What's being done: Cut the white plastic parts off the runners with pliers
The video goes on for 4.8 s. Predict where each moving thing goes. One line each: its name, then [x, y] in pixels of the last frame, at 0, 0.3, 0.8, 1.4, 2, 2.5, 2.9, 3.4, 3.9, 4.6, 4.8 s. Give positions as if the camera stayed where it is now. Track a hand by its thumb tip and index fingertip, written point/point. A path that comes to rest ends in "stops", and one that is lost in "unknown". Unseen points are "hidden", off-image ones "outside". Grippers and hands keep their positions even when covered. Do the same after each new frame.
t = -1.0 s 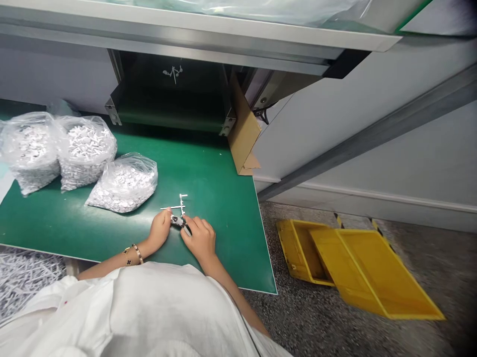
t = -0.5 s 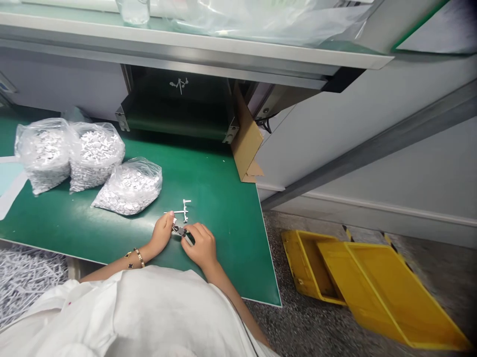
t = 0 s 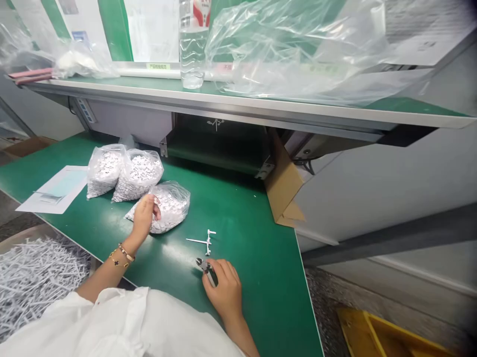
black-handled cutting pliers: [209, 271] [207, 270] [209, 269] [232, 266] [215, 264] [216, 265] [219, 267] [218, 267] [216, 262] stops
white plastic runner: [206, 242] [206, 242] [206, 242] [206, 244] [212, 255] [214, 261] [215, 263] [215, 264] [204, 266] stops
small white plastic part: hidden hidden hidden hidden [203, 244] [204, 248] [205, 250] [205, 251] [204, 248] [155, 185] hidden
left hand: [152, 195]/[157, 203] [99, 169]/[97, 171] [126, 172]/[123, 165] [207, 237]/[215, 233] [204, 247]/[204, 244] [205, 250]/[206, 249] [205, 252]/[206, 253] [204, 253]/[206, 253] [204, 249]/[205, 248] [156, 185]/[156, 179] [148, 167]/[145, 158]
right hand: [210, 271]/[206, 263] [209, 270]/[205, 262] [211, 269]/[206, 261] [229, 264]/[227, 259] [214, 263]/[214, 255] [213, 264]/[211, 255] [214, 267]/[210, 256] [215, 266]/[211, 258] stops

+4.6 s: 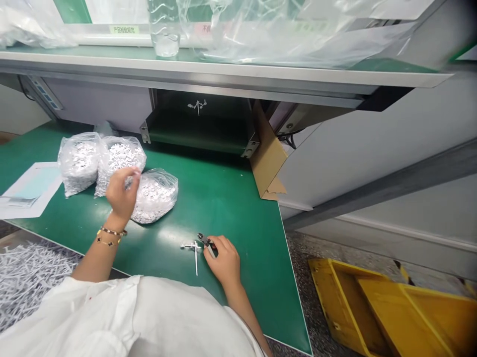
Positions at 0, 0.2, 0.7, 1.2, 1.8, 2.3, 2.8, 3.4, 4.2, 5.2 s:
white plastic runner: [195, 249] [195, 249] [196, 250] [190, 233] [193, 218] [193, 225] [190, 226] [188, 225] [189, 202] [192, 243]
left hand: [138, 175]/[137, 169] [128, 157]/[122, 146] [191, 252]/[197, 241] [183, 232]/[188, 223] [191, 228]/[194, 225] [195, 233]/[196, 233] [195, 233]/[194, 234] [194, 233]/[194, 233] [167, 201]/[169, 197] [189, 239]/[188, 239]

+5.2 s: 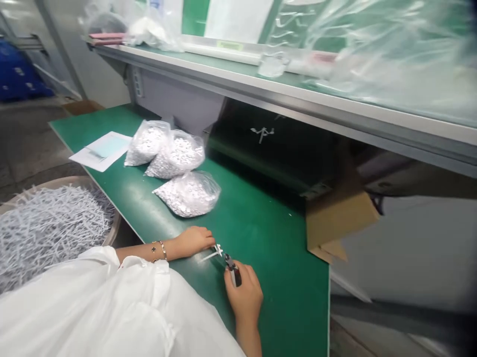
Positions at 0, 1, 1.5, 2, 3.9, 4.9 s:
black-handled cutting pliers: [233, 270] [247, 269] [242, 266] [238, 263] hidden [206, 250]
white plastic runner: [216, 253] [95, 195] hidden hidden hidden hidden
white plastic runner: [262, 133] [262, 133] [262, 133] [262, 133] [260, 141] [216, 226]
left hand: [214, 248]/[212, 247] [107, 200]/[112, 199] [38, 213]/[37, 215] [86, 187]/[87, 184] unknown
right hand: [230, 268]/[231, 262] [240, 265]/[242, 261] unknown

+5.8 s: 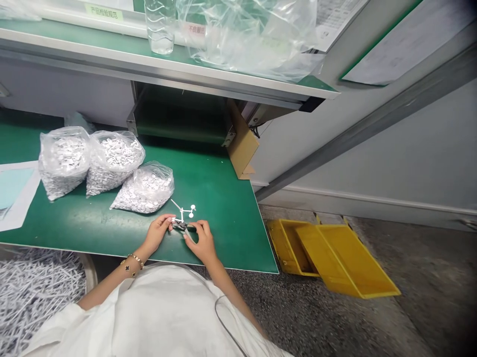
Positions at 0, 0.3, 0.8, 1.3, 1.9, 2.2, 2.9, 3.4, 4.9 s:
black-handled cutting pliers: [186, 228] [185, 229] [185, 232] [186, 233] [184, 232] [182, 232] [179, 237] [179, 235] [189, 224]
left hand: [172, 218]/[175, 217] [172, 218]/[176, 218] [173, 219]/[176, 220] [173, 218]/[177, 220] [174, 219]/[177, 221] [170, 217]/[174, 218] [52, 158]/[42, 151] [175, 209]/[179, 204] [181, 214]/[180, 216]
right hand: [187, 235]/[188, 225] [186, 235]/[187, 224] [186, 235]/[185, 224] [187, 236]/[186, 228] [186, 237]/[186, 227] [186, 238]/[186, 227] [183, 241]/[180, 231] [183, 241]/[181, 230] [191, 231]/[190, 221]

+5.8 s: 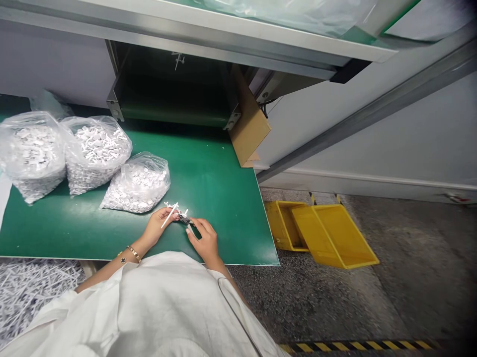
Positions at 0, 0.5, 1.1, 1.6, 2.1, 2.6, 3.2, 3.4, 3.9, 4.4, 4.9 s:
black-handled cutting pliers: [189, 224] [191, 225] [186, 224] [189, 236] [182, 229] [181, 228] [180, 228] [181, 227] [182, 228] [182, 229] [185, 223]
white plastic runner: [174, 210] [187, 208] [187, 208] [189, 211] [191, 215] [193, 162] [195, 170] [196, 175] [188, 195] [176, 207] [183, 208]
left hand: [179, 214]/[178, 215] [179, 215]/[178, 214] [146, 184]/[149, 175] [198, 215]/[206, 210] [191, 201]/[189, 203] [183, 192]/[186, 187] [193, 182]/[195, 184] [196, 188]/[197, 188] [185, 203]/[190, 197] [176, 204]/[180, 201] [171, 202]/[172, 201]

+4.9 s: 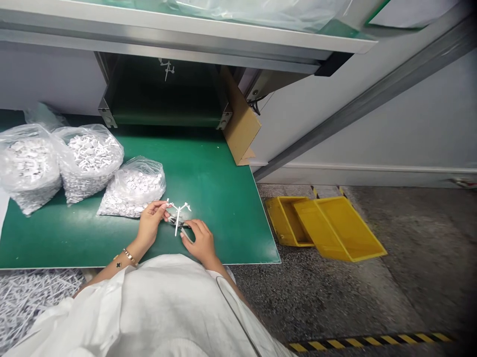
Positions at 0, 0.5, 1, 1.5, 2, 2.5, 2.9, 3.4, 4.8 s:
white plastic runner: [178, 211] [186, 218] [187, 220] [191, 218] [186, 220] stops
small white plastic part: [168, 203] [175, 211] [176, 213] [176, 214] [170, 215] [166, 229] [130, 235] [82, 207] hidden
left hand: [166, 206]/[167, 205] [174, 213]/[174, 212] [175, 215]/[176, 214] [175, 215]/[175, 214] [172, 216]/[171, 215] [166, 227]/[169, 225] [126, 233]/[134, 229] [80, 210]/[81, 204] [166, 226]/[167, 223]

